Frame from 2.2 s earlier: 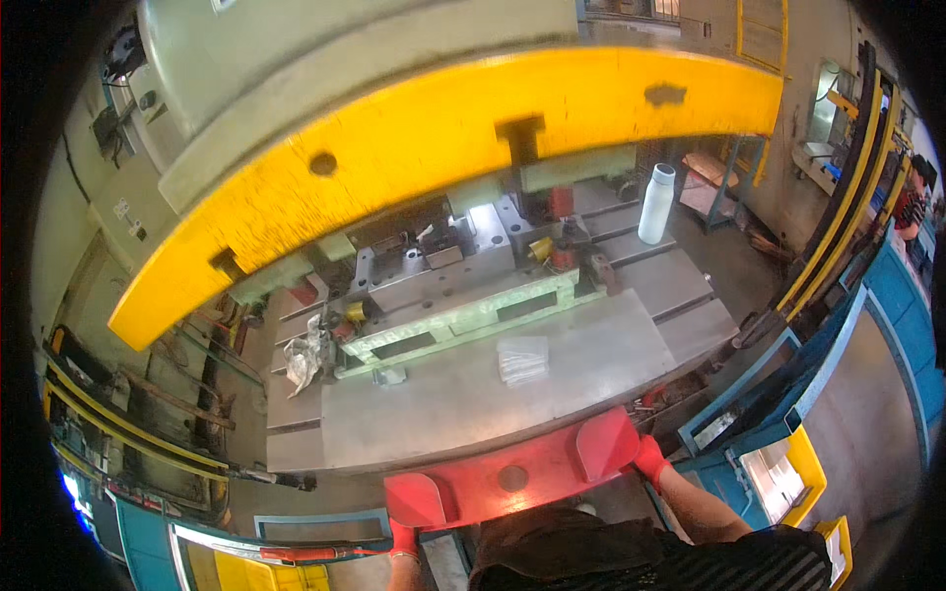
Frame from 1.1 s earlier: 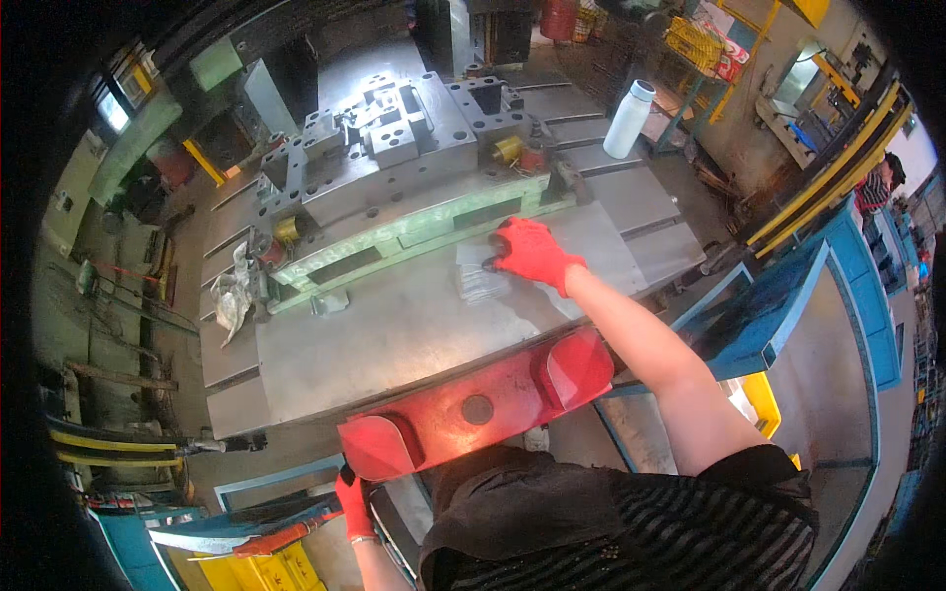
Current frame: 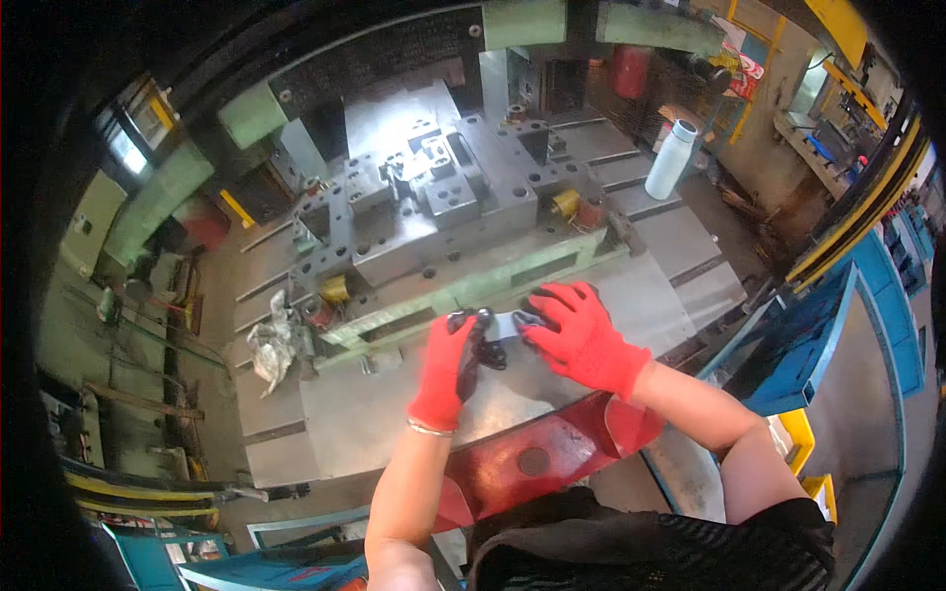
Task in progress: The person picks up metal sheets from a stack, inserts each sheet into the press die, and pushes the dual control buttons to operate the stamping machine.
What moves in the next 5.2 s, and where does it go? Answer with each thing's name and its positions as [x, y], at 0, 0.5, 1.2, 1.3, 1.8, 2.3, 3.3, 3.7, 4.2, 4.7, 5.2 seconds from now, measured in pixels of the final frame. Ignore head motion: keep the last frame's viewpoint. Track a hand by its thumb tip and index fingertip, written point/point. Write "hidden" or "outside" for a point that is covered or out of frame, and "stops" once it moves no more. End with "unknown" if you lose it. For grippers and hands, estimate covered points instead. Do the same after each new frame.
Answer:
small metal sheet: [417, 161] [395, 167] [338, 378] [352, 373] [377, 359] stops
small metal sheet: [506, 325] [629, 341] [571, 388] [565, 390] [530, 322] [398, 160] [405, 158] [416, 161] stops
left hand: [481, 313]/[492, 325] [397, 173]/[373, 170] [352, 378]/[337, 380] [364, 376]/[341, 372] [376, 366]/[357, 370] [369, 419]/[352, 413] [379, 486]/[363, 480] [400, 513]/[389, 507] [395, 497]/[388, 488] [394, 495]/[391, 483] [399, 507]/[394, 500]
right hand: [544, 347]/[524, 324] [644, 344]/[642, 341] [595, 388]/[586, 377] [590, 391]/[580, 380] [555, 326]/[551, 315] [421, 166]/[422, 162] [443, 184]/[436, 172] [672, 356]/[672, 345] [626, 404]/[625, 395] [620, 405]/[622, 398] [654, 385]/[659, 378]

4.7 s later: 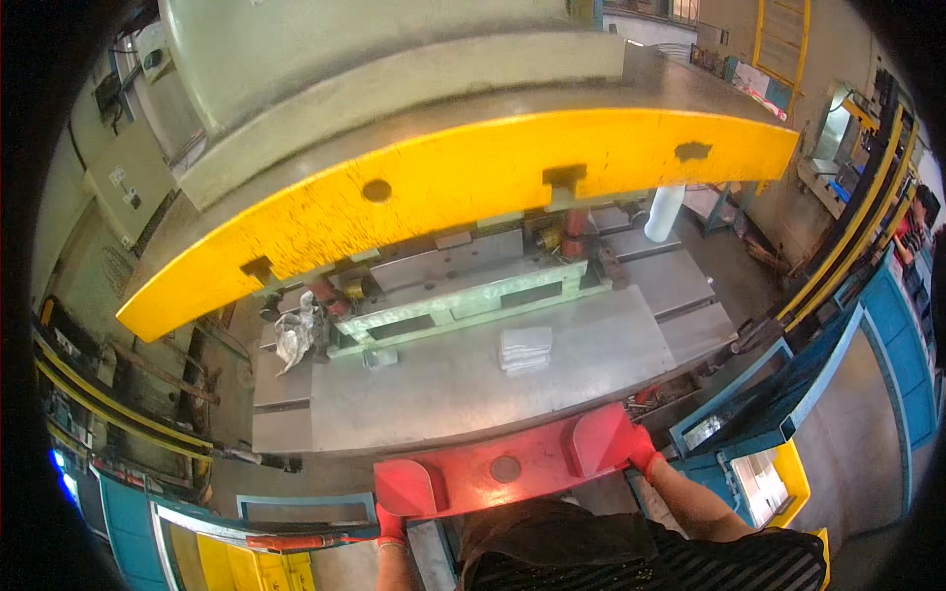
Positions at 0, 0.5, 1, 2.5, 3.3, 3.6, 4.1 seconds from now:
small metal sheet: [438, 190] [438, 190] [438, 190] [415, 203] [358, 350] [379, 350] [385, 352]
small metal sheet: hidden hidden [522, 340] [576, 339] [544, 372] [533, 346] [425, 188]
left hand: [382, 489]/[382, 479] [383, 498]/[380, 491] [378, 448]/[365, 434] [416, 221]/[404, 202] [367, 357]/[356, 352] [378, 352]/[358, 343] [377, 404]/[359, 389]
right hand: [610, 439]/[615, 434] [639, 418]/[646, 413] [544, 357]/[539, 325] [596, 350]/[596, 345] [573, 380]/[569, 368] [561, 360]/[559, 347] [449, 202]/[445, 196]

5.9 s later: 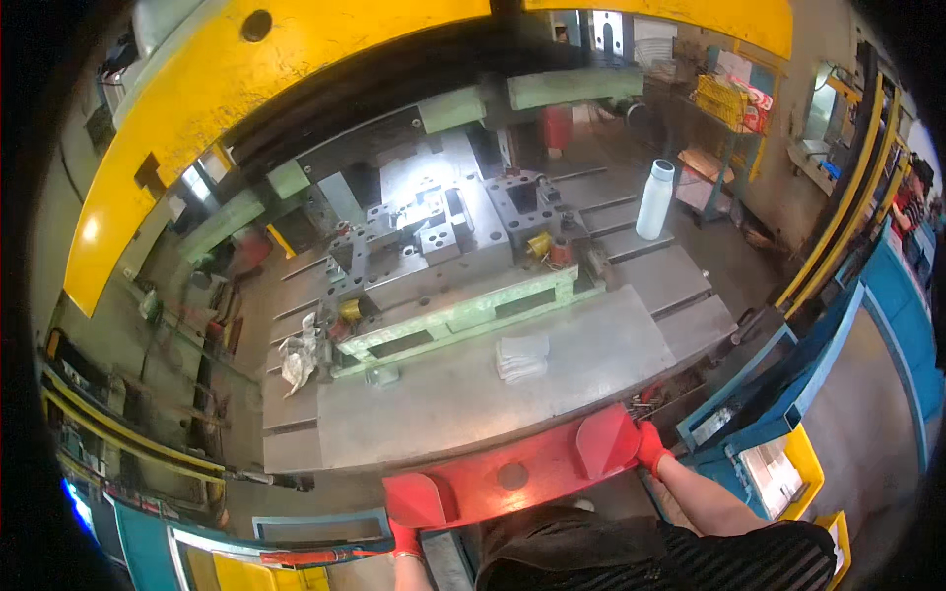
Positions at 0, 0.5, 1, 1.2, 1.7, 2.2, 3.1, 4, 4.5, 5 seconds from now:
small metal sheet: [420, 210] [420, 210] [420, 210] [420, 210] [420, 210] [420, 210] [398, 212] [368, 368] [383, 373] [383, 373]
small metal sheet: hidden hidden hidden hidden [521, 346] [519, 345] [513, 349] [506, 304] [408, 205] [411, 212]
left hand: [379, 495]/[371, 490] [382, 497]/[376, 491] [390, 500]/[389, 495] [390, 509]/[390, 504] [358, 467]/[349, 457] [361, 425]/[351, 411] [387, 208]/[376, 205] [375, 374]/[353, 364] [359, 429]/[343, 419] [351, 451]/[338, 443]
right hand: [622, 433]/[629, 428] [622, 431]/[629, 423] [626, 434]/[629, 426] [636, 397]/[640, 381] [536, 353]/[532, 327] [541, 355]/[532, 335] [531, 352]/[529, 343] [516, 316]/[521, 303] [426, 213]/[428, 213] [423, 215]/[426, 215]

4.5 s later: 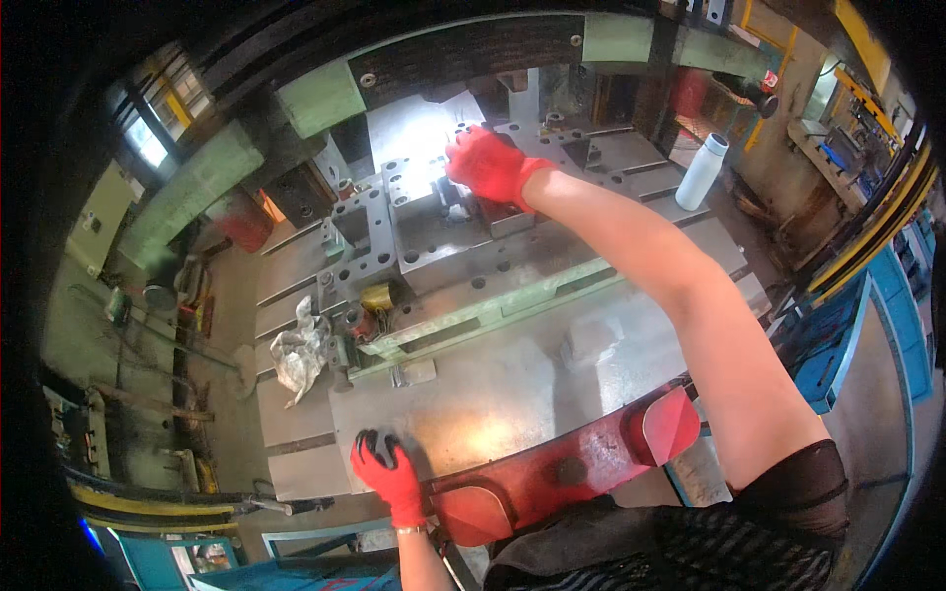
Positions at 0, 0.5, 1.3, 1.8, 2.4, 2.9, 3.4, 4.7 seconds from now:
small metal sheet: [440, 160] [442, 169] [460, 165] [460, 165] [460, 165] [460, 165] [460, 165] [391, 309]
small metal sheet: hidden hidden hidden hidden hidden [589, 333] [580, 326] [606, 346]
left hand: [393, 443]/[372, 434] [387, 471]/[370, 463] unknown
right hand: [469, 171]/[470, 171] [463, 173]/[465, 173] [677, 412]/[674, 402] [662, 407]/[661, 394] [667, 406]/[665, 396] [616, 344]/[615, 306] [598, 333]/[595, 316] [625, 342]/[624, 343]

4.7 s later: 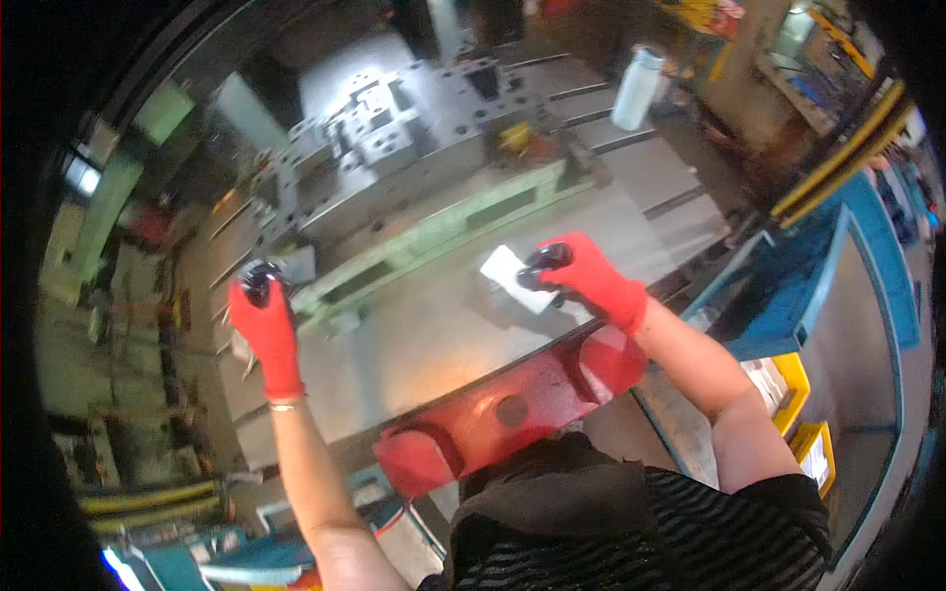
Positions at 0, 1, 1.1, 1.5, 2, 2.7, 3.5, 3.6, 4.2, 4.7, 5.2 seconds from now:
small metal sheet: [296, 267] [342, 325] stops
small metal sheet: [516, 278] [361, 117] [343, 113] [335, 124] [357, 117] stops
left hand: [274, 271]/[260, 268] [327, 385]/[302, 375] [316, 413]/[295, 405] [324, 444]/[306, 438] [338, 451]/[322, 445] [383, 468]/[372, 464] [384, 460]/[376, 455] [384, 463]/[377, 459] [347, 443]/[333, 435] [340, 422]/[327, 410] [303, 309]/[276, 284]
right hand: [530, 272]/[533, 273] [379, 125]/[375, 120] [366, 121]/[367, 117] [359, 122]/[363, 121] [408, 161]/[391, 138] [615, 351]/[616, 342] [620, 352]/[620, 344] [627, 349]/[626, 341] [517, 266]/[507, 232] [517, 267]/[511, 253] [528, 283]/[520, 269]

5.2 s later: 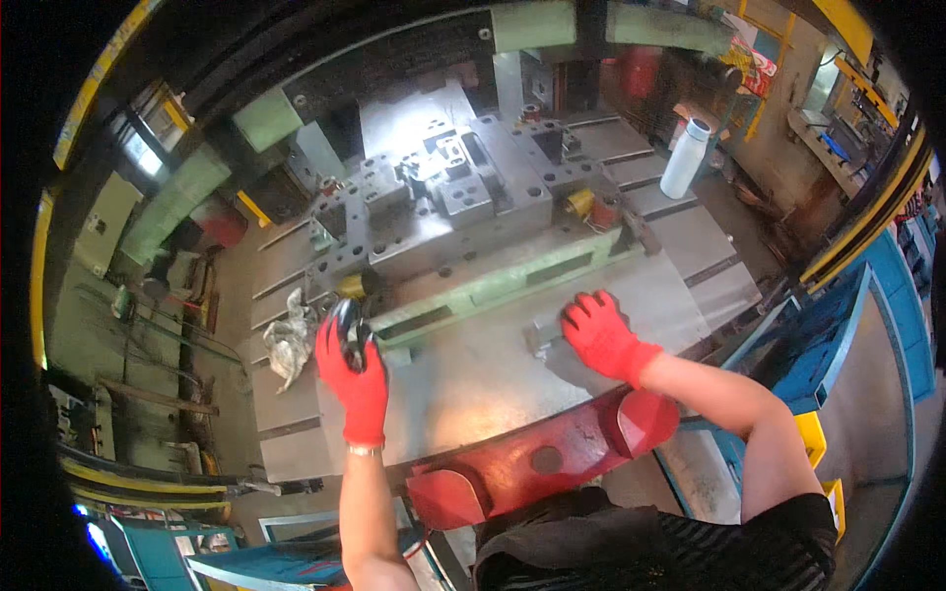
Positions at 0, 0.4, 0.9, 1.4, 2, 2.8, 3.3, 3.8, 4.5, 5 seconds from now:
small metal sheet: [436, 160] [412, 164] [367, 307] [385, 353] stops
small metal sheet: [553, 329] [582, 321] [607, 358] [572, 336] [404, 158] [406, 163] [409, 161] [430, 165] [430, 165] hidden
left hand: [365, 337]/[342, 309] [408, 170]/[390, 165] [354, 313]/[335, 301] [380, 357]/[353, 349] [378, 418]/[357, 410] [374, 466]/[358, 457] [375, 480]/[360, 472] unknown
right hand: [576, 337]/[571, 323] [600, 337]/[600, 320] [620, 361]/[618, 357] [594, 350]/[591, 337] [429, 168]/[427, 163] [426, 167]/[430, 166] [437, 177]/[433, 172] [687, 369]/[690, 353] [640, 409]/[643, 397] [658, 400]/[661, 394]

